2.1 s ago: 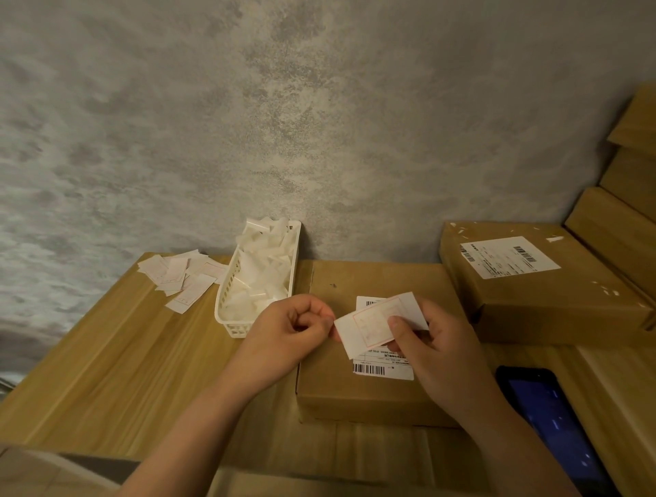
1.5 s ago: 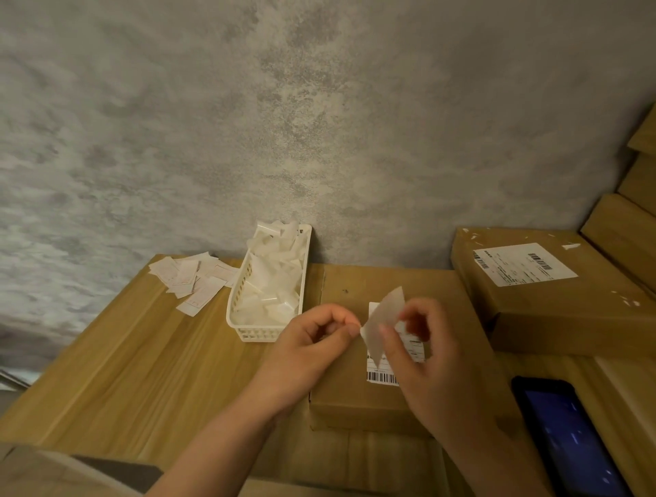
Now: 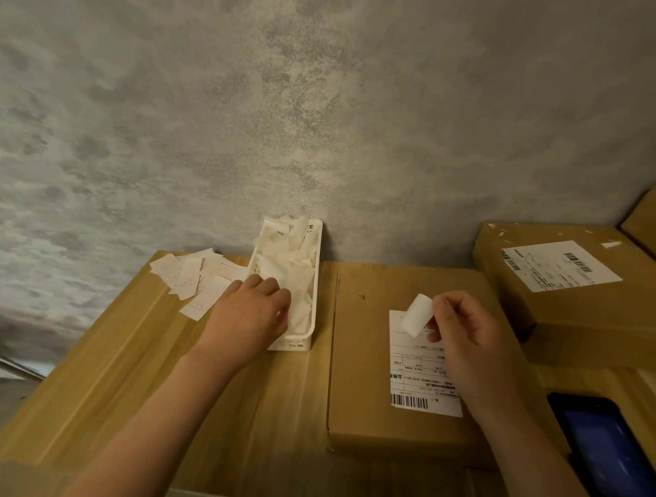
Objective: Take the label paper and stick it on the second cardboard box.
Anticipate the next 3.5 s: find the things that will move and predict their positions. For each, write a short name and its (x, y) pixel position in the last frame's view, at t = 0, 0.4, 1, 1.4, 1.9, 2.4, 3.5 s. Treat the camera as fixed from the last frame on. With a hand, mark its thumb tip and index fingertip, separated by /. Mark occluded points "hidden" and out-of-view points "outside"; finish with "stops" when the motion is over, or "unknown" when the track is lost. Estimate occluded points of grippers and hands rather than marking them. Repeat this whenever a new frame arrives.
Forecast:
white sticker label: (417, 315) (422, 317) (436, 327) (443, 347) (451, 365) (472, 294) (456, 291)
left hand: (285, 315)/(281, 310) (299, 319)/(296, 318) (286, 315)/(293, 309) (391, 362)/(397, 349) (434, 372)/(433, 370) (437, 291)/(438, 306) (437, 293)/(439, 275)
right hand: (436, 299)/(426, 313) (442, 302)/(432, 315) (456, 309)/(445, 321) (467, 329)/(453, 341) (483, 369)/(463, 366) (499, 291)/(488, 307) (478, 293)/(477, 272)

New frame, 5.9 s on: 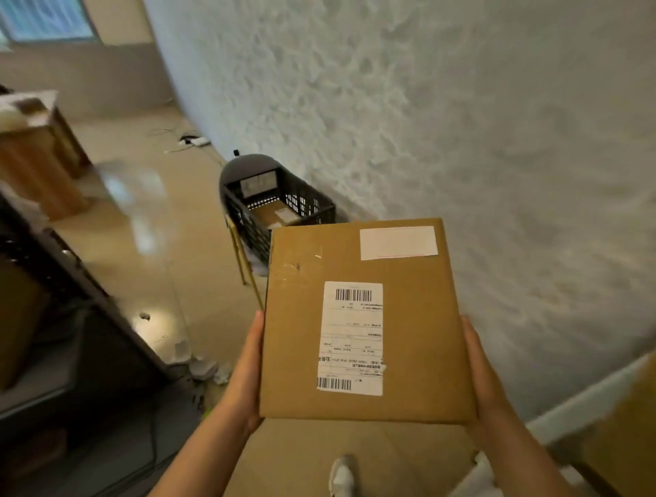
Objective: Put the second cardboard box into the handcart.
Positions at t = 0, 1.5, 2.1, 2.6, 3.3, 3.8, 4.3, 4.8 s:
flat square cardboard box: (364, 320) (278, 191) (273, 208) (272, 210) (272, 207) (271, 204) (271, 204) hidden
white sticker label: (398, 243) (281, 168) (273, 188) (271, 190) (271, 186) (270, 185) (270, 185) hidden
left hand: (265, 314)/(302, 319) (250, 189)/(249, 198) (262, 207)/(249, 214) (263, 210)/(249, 217) (277, 219)/(273, 209) (275, 190)/(276, 182) (323, 183)/(332, 180) (401, 297)/(419, 301)
right hand: (462, 317)/(422, 324) (300, 175)/(299, 182) (289, 198)/(290, 200) (288, 198)/(291, 200) (302, 214)/(291, 206) (304, 184)/(303, 176) (347, 193)/(356, 186) (426, 355)/(458, 350)

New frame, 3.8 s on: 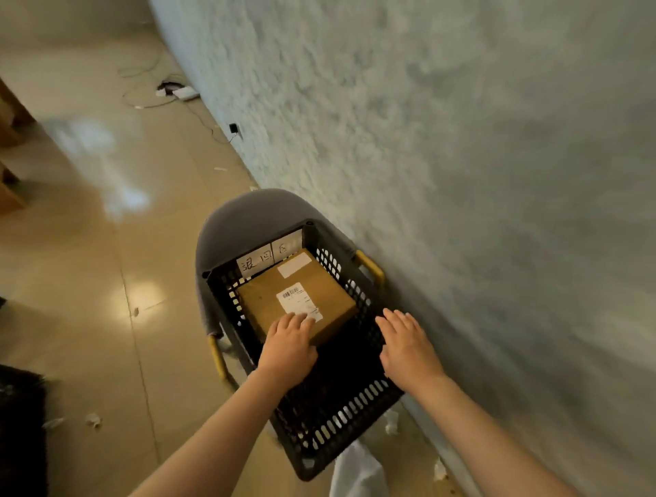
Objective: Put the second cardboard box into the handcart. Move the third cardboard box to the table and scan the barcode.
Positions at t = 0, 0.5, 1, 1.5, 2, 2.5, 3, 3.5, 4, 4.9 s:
left hand: (315, 343)/(315, 312) outside unknown
right hand: (383, 340)/(378, 310) outside unknown

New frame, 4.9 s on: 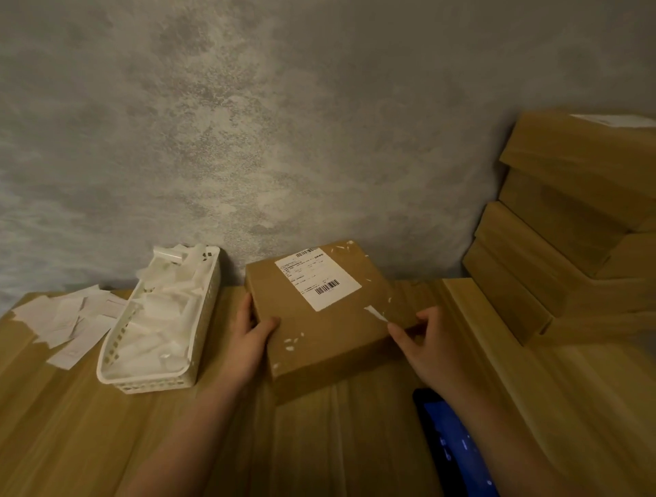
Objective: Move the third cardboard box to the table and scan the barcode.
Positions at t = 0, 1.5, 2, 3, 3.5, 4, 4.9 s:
black handheld scanner with blue screen: (458, 447) (451, 356) (399, 326) (415, 326) (422, 330) (426, 335) (462, 400)
left hand: (277, 315)/(256, 286) (255, 322)/(264, 302) (262, 327)/(265, 302) (266, 327)/(265, 303) stops
right hand: (388, 325)/(411, 317) (417, 359)/(441, 335) (367, 328)/(394, 311) (381, 337)/(406, 300) (389, 335)/(421, 319) (395, 339)/(427, 324) (430, 395)/(473, 375)

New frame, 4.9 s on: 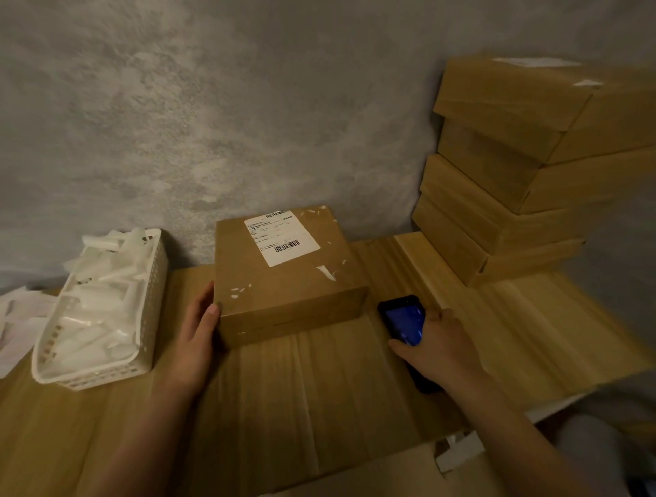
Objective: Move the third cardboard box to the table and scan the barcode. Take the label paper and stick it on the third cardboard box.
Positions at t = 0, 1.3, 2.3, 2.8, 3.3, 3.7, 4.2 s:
white sticker label: (14, 348) (15, 346) (138, 301) (236, 290) (245, 286) stops
left hand: (217, 300)/(216, 279) (13, 361)/(6, 351) (84, 315)/(95, 310) (180, 297)/(189, 305) (197, 303)/(204, 305) (202, 308)/(207, 309) (203, 308)/(203, 312)
right hand: (386, 341)/(423, 317) (158, 297)/(169, 275) (143, 279)/(144, 285) (243, 283)/(242, 274) (251, 280)/(249, 269) (253, 282)/(251, 271) (253, 284)/(250, 276)

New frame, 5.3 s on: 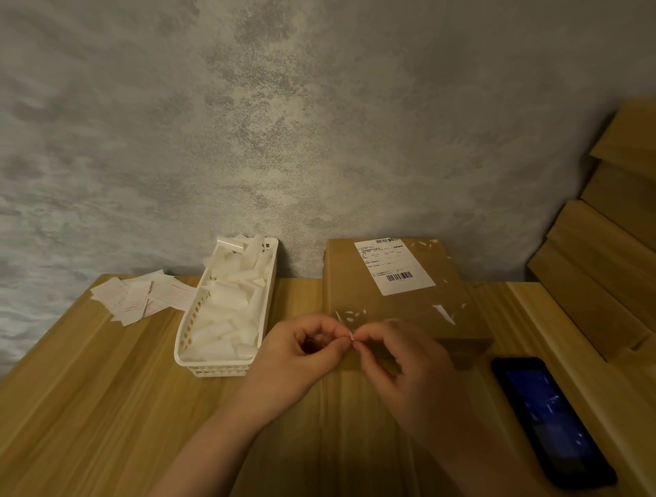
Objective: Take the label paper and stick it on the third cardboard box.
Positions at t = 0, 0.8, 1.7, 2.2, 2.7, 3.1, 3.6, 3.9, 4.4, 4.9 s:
white sticker label: (353, 337) (351, 337) (350, 352) (346, 338) (418, 301) (408, 305) (374, 334) (406, 324) (419, 314) (420, 316)
translucent label backing paper: hidden hidden hidden (334, 336) (228, 298) (229, 304) stops
left hand: (350, 340)/(358, 337) (350, 342)/(353, 341) (350, 343)/(350, 341) (326, 341)/(327, 344) (206, 295)/(208, 304) (214, 295)/(197, 301) (378, 329)/(374, 341) (375, 313)/(379, 334) (386, 304)/(379, 317) (400, 315)/(405, 304)
right hand: (357, 342)/(356, 338) (357, 340)/(357, 338) (350, 346)/(352, 342) (354, 336)/(355, 342) (426, 301)/(418, 301) (422, 306)/(415, 308) (380, 350)/(375, 350) (438, 322)/(437, 314) (445, 300)/(448, 309) (440, 307)/(448, 314)

